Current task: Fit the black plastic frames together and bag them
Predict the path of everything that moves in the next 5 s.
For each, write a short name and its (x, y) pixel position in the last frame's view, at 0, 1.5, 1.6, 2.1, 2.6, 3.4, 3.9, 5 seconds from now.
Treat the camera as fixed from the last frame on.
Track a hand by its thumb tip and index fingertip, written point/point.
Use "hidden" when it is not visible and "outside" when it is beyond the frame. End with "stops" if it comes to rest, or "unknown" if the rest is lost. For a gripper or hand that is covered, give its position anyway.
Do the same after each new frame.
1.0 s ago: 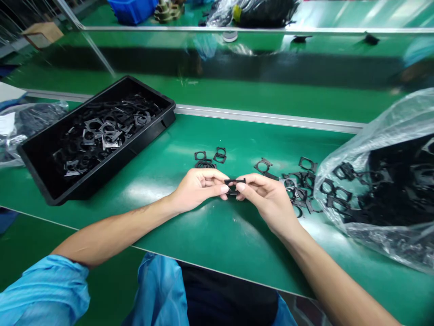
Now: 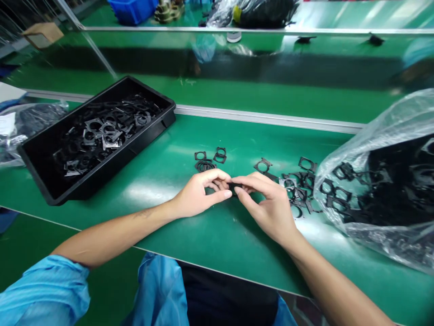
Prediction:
left hand: (232, 192)/(230, 185) (232, 188)/(227, 188) (233, 189)/(229, 188) (233, 186)/(224, 191) (234, 189)/(229, 188) (232, 187)/(226, 186) (230, 179)/(224, 180) (224, 180)/(226, 180)
right hand: (237, 186)/(229, 184) (232, 185)/(233, 195) (233, 185)/(234, 196) (235, 185)/(240, 197) (234, 185)/(239, 195) (237, 184)/(236, 187) (233, 186)/(234, 183) (237, 184)/(226, 183)

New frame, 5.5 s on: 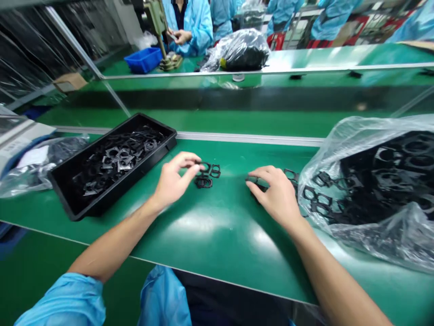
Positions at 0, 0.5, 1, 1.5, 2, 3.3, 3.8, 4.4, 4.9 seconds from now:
black plastic frame assembly: (202, 167) (135, 129) hidden hidden hidden hidden hidden hidden hidden
black plastic ring frame with tabs: (253, 179) (249, 183) (239, 193) (236, 198) (233, 190) (224, 189) (223, 190) stops
black plastic rectangular frame: (216, 168) (216, 168) (215, 166) (219, 163) (213, 182) (222, 190) stops
left hand: (197, 165)/(197, 161) (135, 131)/(143, 131) (217, 171)/(219, 167) (220, 158)/(218, 161) (213, 178)/(215, 179) (219, 189)/(217, 188) (217, 190)/(216, 185) (218, 189)/(218, 188) (219, 192)/(221, 192)
right hand: (247, 180)/(243, 178) (249, 183)/(244, 182) (234, 199)/(231, 186) (237, 201)/(232, 195) (236, 182)/(238, 189) (225, 189)/(231, 191) (226, 191)/(227, 191) (225, 192)/(225, 192) (226, 191)/(223, 193)

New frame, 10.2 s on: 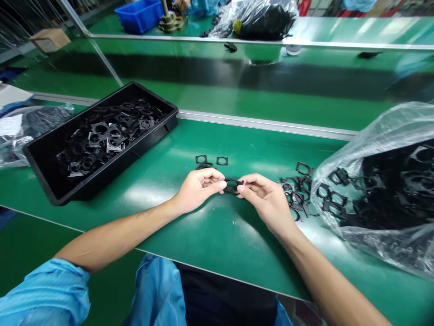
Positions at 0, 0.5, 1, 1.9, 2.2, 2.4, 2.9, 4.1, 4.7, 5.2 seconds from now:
left hand: (230, 183)/(223, 183) (230, 186)/(227, 188) (232, 193)/(228, 194) (232, 192)/(226, 194) (232, 186)/(224, 192) (232, 186)/(226, 192) (232, 190)/(229, 191) (232, 189)/(229, 189) (233, 188)/(228, 192) (235, 197)/(229, 192)
right hand: (234, 184)/(237, 185) (234, 189)/(229, 192) (234, 193)/(238, 200) (235, 190)/(236, 201) (233, 188)/(237, 200) (233, 188)/(235, 197) (233, 188)/(237, 202) (232, 188)/(238, 200) (232, 189)/(231, 191) (235, 192)/(229, 195)

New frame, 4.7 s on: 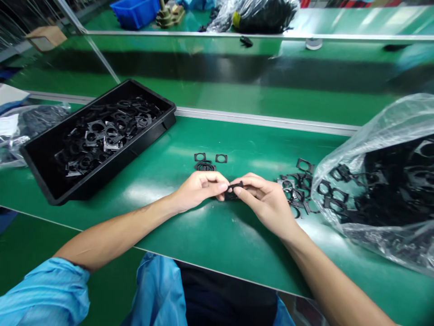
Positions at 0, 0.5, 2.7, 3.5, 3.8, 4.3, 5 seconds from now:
black plastic ring frame with tabs: (233, 189) (233, 190) (231, 202) (234, 188) stops
black plastic rectangular frame: (232, 189) (232, 190) (230, 201) (233, 188) stops
left hand: (232, 186)/(228, 190) (234, 194)/(228, 190) (229, 197)/(222, 204) (231, 189)/(226, 191) (231, 189)/(228, 183) stops
right hand: (231, 186)/(230, 189) (234, 190)/(228, 193) (233, 207)/(235, 207) (236, 187)/(236, 199) (235, 186)/(237, 197) (232, 187)/(233, 183) (234, 187)/(233, 186)

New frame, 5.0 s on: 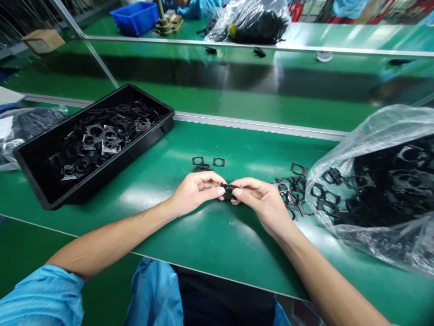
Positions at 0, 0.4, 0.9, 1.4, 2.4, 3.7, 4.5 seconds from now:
left hand: (229, 190)/(224, 188) (226, 181)/(224, 192) (228, 187)/(224, 195) (226, 190)/(223, 195) (227, 189)/(224, 192) (229, 193)/(225, 189) (231, 184)/(225, 181)

